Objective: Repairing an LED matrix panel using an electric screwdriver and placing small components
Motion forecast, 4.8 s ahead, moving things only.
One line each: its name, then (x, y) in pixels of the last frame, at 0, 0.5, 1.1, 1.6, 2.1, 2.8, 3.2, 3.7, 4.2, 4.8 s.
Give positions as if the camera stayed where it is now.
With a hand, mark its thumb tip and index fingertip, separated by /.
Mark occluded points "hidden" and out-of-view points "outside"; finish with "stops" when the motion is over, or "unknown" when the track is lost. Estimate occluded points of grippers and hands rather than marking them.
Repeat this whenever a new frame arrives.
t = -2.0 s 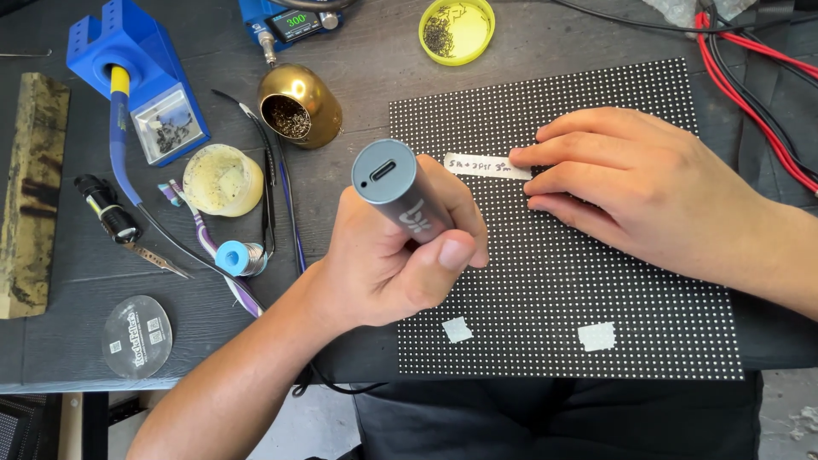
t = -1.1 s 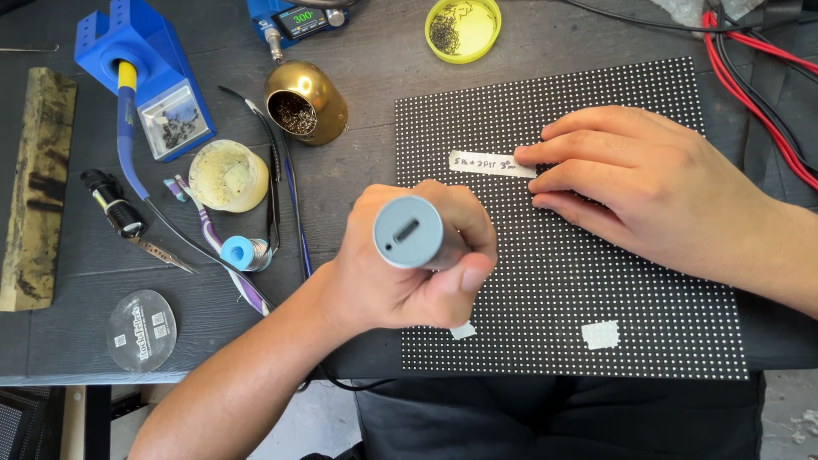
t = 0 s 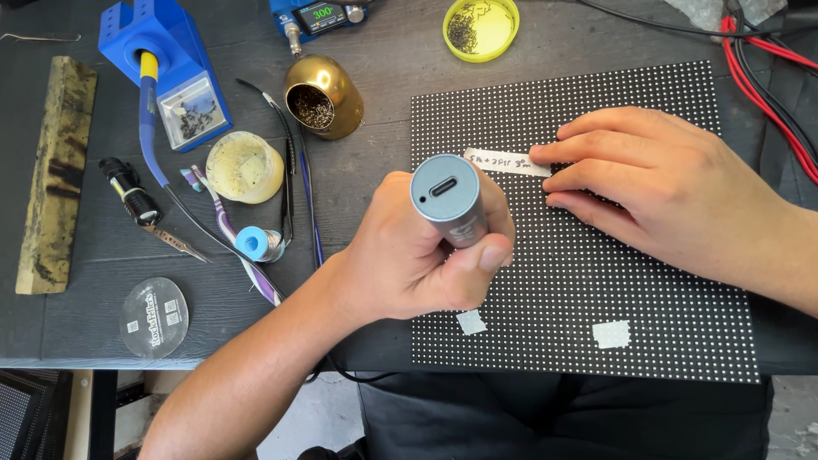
gray electric screwdriver: (464, 222) (461, 221) (457, 225) (384, 214) (402, 215) (409, 220) (411, 224) (408, 223) (405, 226) (386, 233)
left hand: (503, 238)/(497, 243) (499, 241)/(474, 246) (499, 241)/(464, 252) (423, 236)/(435, 247) (437, 232)/(440, 248) (442, 237)/(443, 246) (443, 240)/(434, 249) (442, 236)/(439, 251) (439, 241)/(440, 246) (425, 253)/(403, 258)
right hand: (556, 198)/(553, 184) (553, 197)/(554, 184) (554, 198)/(555, 184) (547, 201)/(545, 186) (549, 201)/(547, 187) (548, 205)/(550, 191) (545, 204)/(548, 189) (542, 232)/(530, 215) (546, 232)/(538, 214) (544, 230)/(528, 213)

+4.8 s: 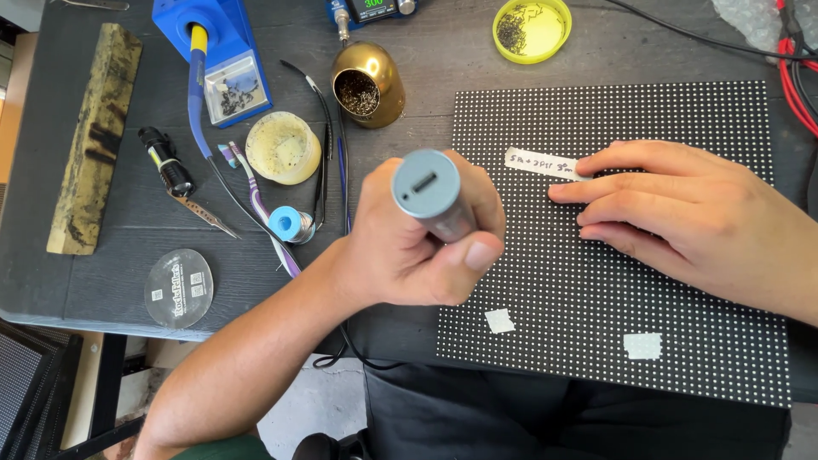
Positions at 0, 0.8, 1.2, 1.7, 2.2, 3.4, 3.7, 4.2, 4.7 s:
gray electric screwdriver: (450, 218) (402, 201) (410, 215) (408, 211) (405, 212) (395, 207) (359, 175) (416, 96) (374, 114)
left hand: (494, 240)/(459, 245) (438, 222)/(441, 237) (449, 231)/(449, 243) (442, 226)/(444, 240) (442, 226)/(443, 240) (431, 224)/(413, 232) (404, 207)/(429, 210) (443, 89)/(473, 126) (392, 108)/(452, 144)
right hand: (589, 233)/(574, 216) (587, 233)/(569, 219) (586, 237)/(569, 219) (586, 239)/(569, 221) (585, 237)/(567, 219) (585, 237)/(567, 219) (585, 241)/(569, 223) (562, 244)/(543, 225) (505, 235)/(507, 217)

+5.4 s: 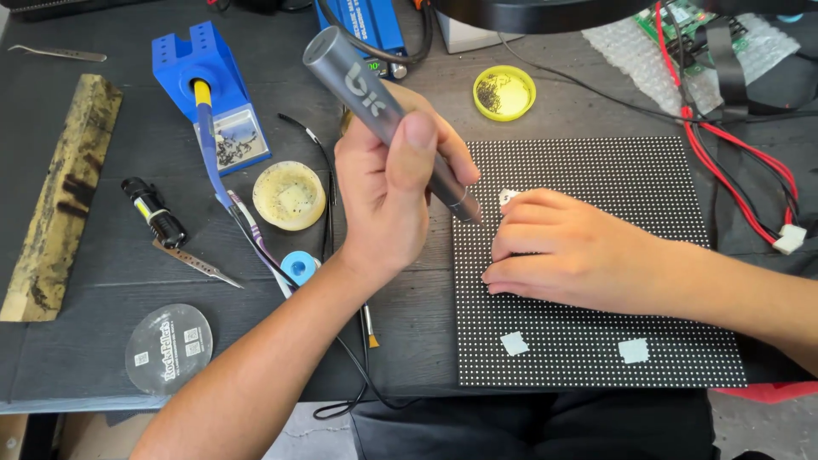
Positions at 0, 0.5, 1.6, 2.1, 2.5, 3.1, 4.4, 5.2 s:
gray electric screwdriver: (396, 129) (376, 121) (408, 131) stops
left hand: (423, 116)/(440, 142) (398, 107)/(414, 130) (433, 123)/(439, 147) (430, 115)/(441, 147) (436, 119)/(442, 148) (431, 116)/(442, 152) (439, 124)/(444, 154) (437, 120)/(447, 150)
right hand: (492, 286)/(495, 283) (527, 113)/(531, 111) (545, 302)/(534, 278) (556, 281)/(560, 273) (547, 283)/(558, 285) (530, 91)/(526, 91) (549, 263)/(555, 256) (513, 254)/(526, 251)

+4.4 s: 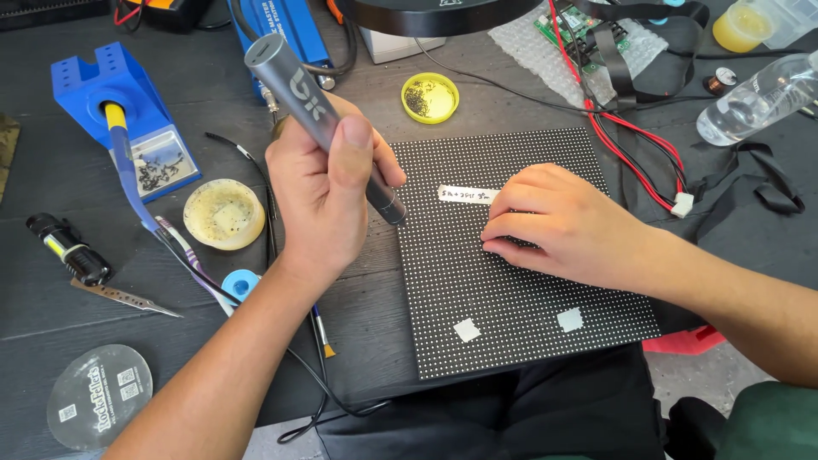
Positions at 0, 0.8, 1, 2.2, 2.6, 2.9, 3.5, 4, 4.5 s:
right hand: (485, 247)/(490, 240) (452, 243)/(463, 239) (451, 232)/(467, 236) (475, 239)/(470, 222) (465, 244)/(460, 236) (454, 241)/(465, 238) (451, 237)/(466, 236) (450, 220)/(452, 218) (453, 242)/(468, 227)

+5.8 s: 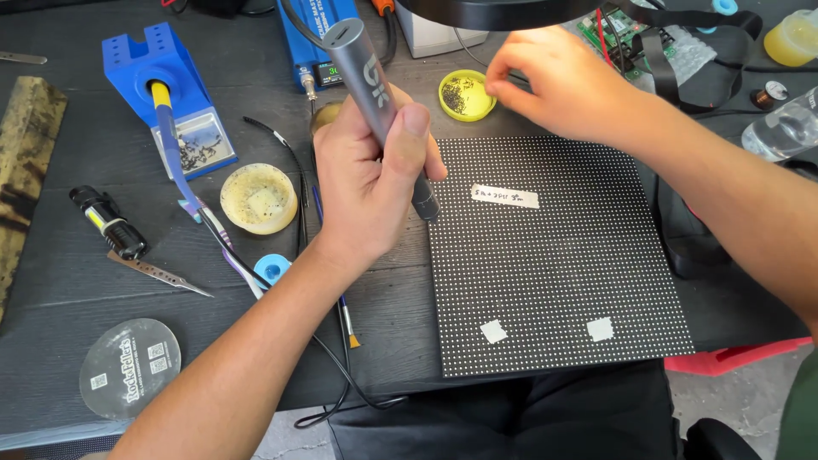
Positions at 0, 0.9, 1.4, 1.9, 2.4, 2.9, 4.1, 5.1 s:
right hand: (488, 88)/(495, 86) (552, 275)/(559, 267) (546, 172)/(555, 178) (489, 91)/(477, 91) (527, 159)/(524, 144) (519, 123)/(520, 126) (528, 262)/(535, 254) (490, 93)/(504, 98)

